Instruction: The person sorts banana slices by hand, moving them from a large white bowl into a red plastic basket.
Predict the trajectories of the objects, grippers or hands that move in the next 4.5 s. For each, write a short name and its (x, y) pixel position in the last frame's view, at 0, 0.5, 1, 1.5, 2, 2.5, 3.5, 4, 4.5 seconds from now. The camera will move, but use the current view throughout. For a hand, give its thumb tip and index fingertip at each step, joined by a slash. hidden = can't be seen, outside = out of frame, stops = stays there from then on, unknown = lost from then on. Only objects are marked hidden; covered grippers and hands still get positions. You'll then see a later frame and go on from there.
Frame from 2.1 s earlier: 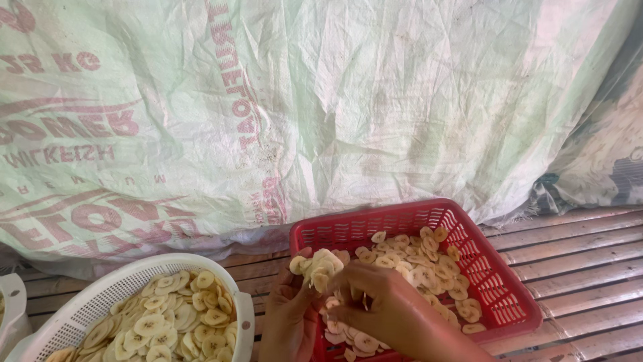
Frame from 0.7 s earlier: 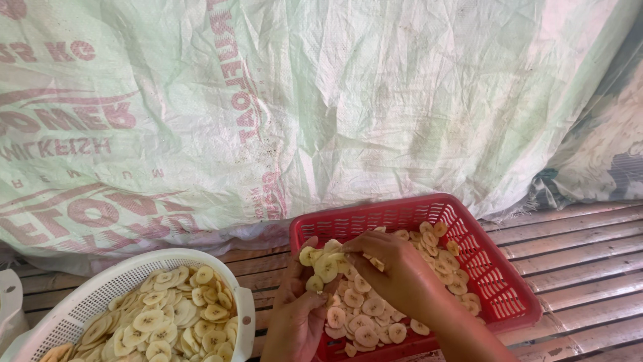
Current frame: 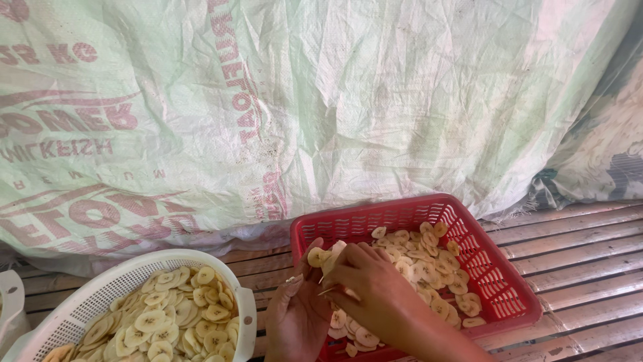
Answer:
bunch of banana slices: (325, 258) (332, 263) (321, 261) (325, 264) (324, 263) (319, 263) (317, 268) stops
left hand: (296, 274)/(319, 242) (318, 284)/(316, 243) (324, 274)/(316, 243) (324, 274)/(318, 248) (315, 269)/(312, 249) (316, 270)/(313, 249) (298, 264)/(318, 251) (314, 268)/(327, 246) (315, 270)/(319, 253)
right hand: (329, 295)/(330, 286) (371, 247)/(381, 244) (339, 279)/(336, 263) (347, 261)/(341, 249) (370, 241)/(363, 227) (351, 255)/(348, 249) (337, 268)/(337, 253) (332, 282)/(330, 254) (349, 261)/(342, 248)

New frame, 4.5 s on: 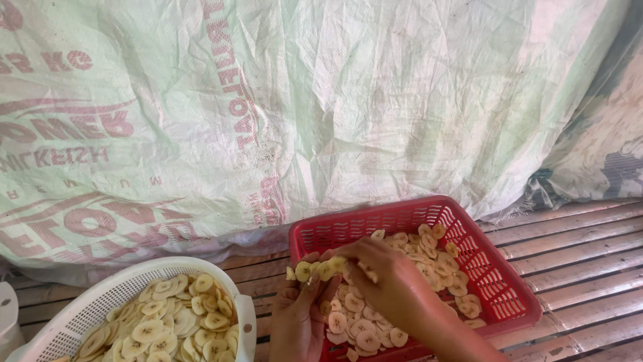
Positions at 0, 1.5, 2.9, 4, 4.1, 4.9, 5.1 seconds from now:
small banana slice scraps: hidden hidden (424, 239) (421, 246) (422, 247) (415, 249) (412, 250)
left hand: (313, 273)/(318, 255) (347, 295)/(329, 249) (307, 341)/(290, 306) (151, 336)/(150, 297) (149, 340)/(147, 300) (146, 337)/(127, 326) (168, 353)/(149, 330)
right hand: (347, 263)/(341, 250) (345, 282)/(344, 271) (395, 238)/(396, 223) (395, 246)/(391, 232) (395, 247)/(391, 231) (390, 249)/(387, 232) (389, 250)/(385, 231)

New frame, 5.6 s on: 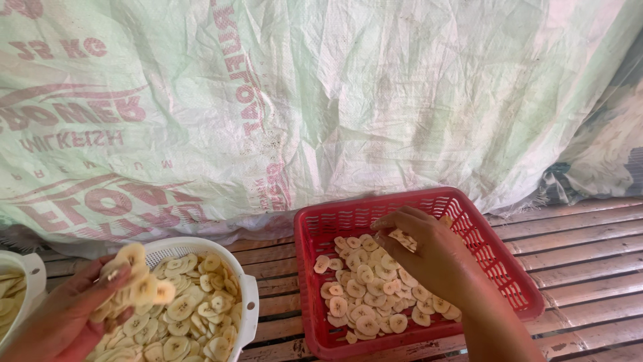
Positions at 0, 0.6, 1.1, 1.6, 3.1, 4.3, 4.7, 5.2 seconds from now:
bunch of banana slices: (134, 284) (315, 250) (309, 228) (317, 235) (320, 246) (321, 249) (329, 252) (333, 247)
small banana slice scraps: (403, 239) (409, 232) (414, 227) (377, 238) (382, 243) (385, 250) (380, 242) (377, 244)
left hand: (118, 273)/(128, 260) (305, 235)/(313, 227) (298, 214)/(308, 209) (313, 224)/(317, 219) (313, 238)/(320, 229) (314, 240)/(325, 231) (323, 243)/(331, 238) (326, 246)/(331, 227)
right hand: (380, 239)/(376, 223) (358, 258)/(347, 236) (381, 220)/(372, 210) (351, 239)/(344, 226) (356, 241)/(348, 224) (368, 247)/(357, 230) (358, 245)/(355, 231) (356, 241)/(351, 232)

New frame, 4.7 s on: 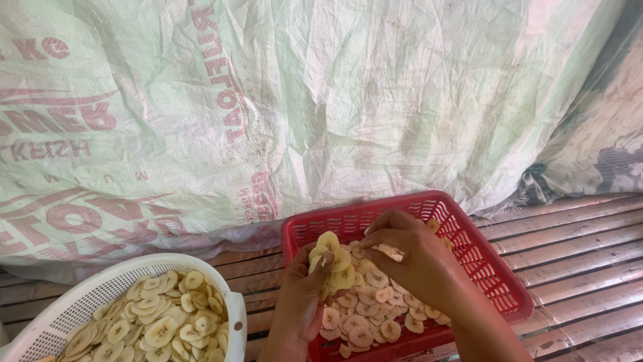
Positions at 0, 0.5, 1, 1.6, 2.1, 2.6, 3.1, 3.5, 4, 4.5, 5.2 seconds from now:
bunch of banana slices: (332, 263) (337, 259) (325, 252) (310, 247) (299, 242) (311, 245) (324, 247) (334, 255) (333, 242) (339, 247) (335, 248)
small banana slice scraps: (390, 252) (386, 254) (367, 266) (401, 241) (377, 283) (348, 332) (383, 274) (408, 231) (403, 234) (398, 237) (377, 250)
left hand: (326, 254)/(332, 248) (331, 258)/(333, 237) (326, 254)/(322, 236) (312, 248)/(310, 231) (298, 244)/(297, 227) (302, 247)/(305, 231) (320, 259)/(324, 230) (332, 274)/(332, 235) (325, 273)/(331, 228) (326, 260)/(336, 230) (325, 256)/(333, 230)
right hand: (366, 257)/(362, 241) (364, 252)/(357, 242) (352, 272)/(343, 255) (376, 244)/(378, 235) (336, 281)/(340, 271) (332, 341)/(324, 335) (349, 258)/(344, 246) (378, 233)/(378, 227) (340, 281)/(338, 262) (372, 230)/(365, 221) (344, 256)/(339, 245)

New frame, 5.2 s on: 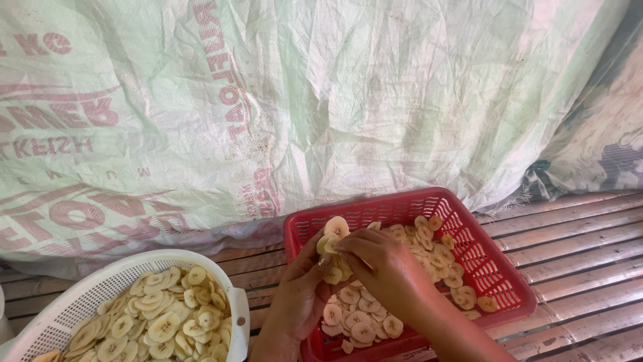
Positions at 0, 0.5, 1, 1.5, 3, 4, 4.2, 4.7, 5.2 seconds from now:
small banana slice scraps: (377, 249) (362, 259) (401, 239) hidden (405, 238) (399, 241) (397, 247) (388, 249) (385, 249)
left hand: (324, 256)/(332, 229) (324, 254)/(332, 230) (320, 252)/(330, 232) (329, 255)/(335, 237) (332, 263)/(328, 229) (331, 266)/(325, 230) (332, 270)/(327, 232) (330, 261)/(326, 230) (340, 270)/(326, 230)
right hand: (344, 255)/(338, 245) (343, 256)/(339, 239) (375, 228)/(368, 222) (355, 256)/(340, 246) (379, 231)/(370, 217) (377, 237)/(376, 229) (366, 247)/(369, 235) (366, 250)/(361, 238) (353, 267)/(344, 256)

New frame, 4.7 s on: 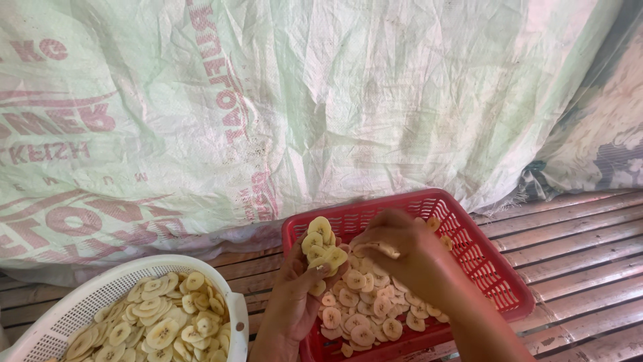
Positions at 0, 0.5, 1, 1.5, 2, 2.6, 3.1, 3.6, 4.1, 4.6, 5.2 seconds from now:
small banana slice scraps: (385, 250) (382, 250) (379, 250) (355, 275) (373, 258) (395, 237) (357, 275) (362, 260) (358, 271) (386, 253) (410, 234)
left hand: (327, 264)/(323, 233) (337, 272)/(323, 232) (330, 264)/(328, 236) (293, 251)/(312, 231) (305, 269)/(315, 225) (287, 254)/(312, 222) (289, 254)/(311, 222) (305, 258)/(312, 221) (316, 261)/(315, 223) (319, 259)/(309, 224) (333, 260)/(321, 229)
right hand: (363, 252)/(358, 240) (350, 269)/(341, 258) (355, 247)/(351, 241) (335, 274)/(333, 265) (329, 286)/(320, 276) (368, 234)/(367, 229) (334, 274)/(324, 267) (340, 263)/(339, 244) (340, 278)/(336, 249) (366, 255)/(357, 244) (379, 226)/(382, 226)

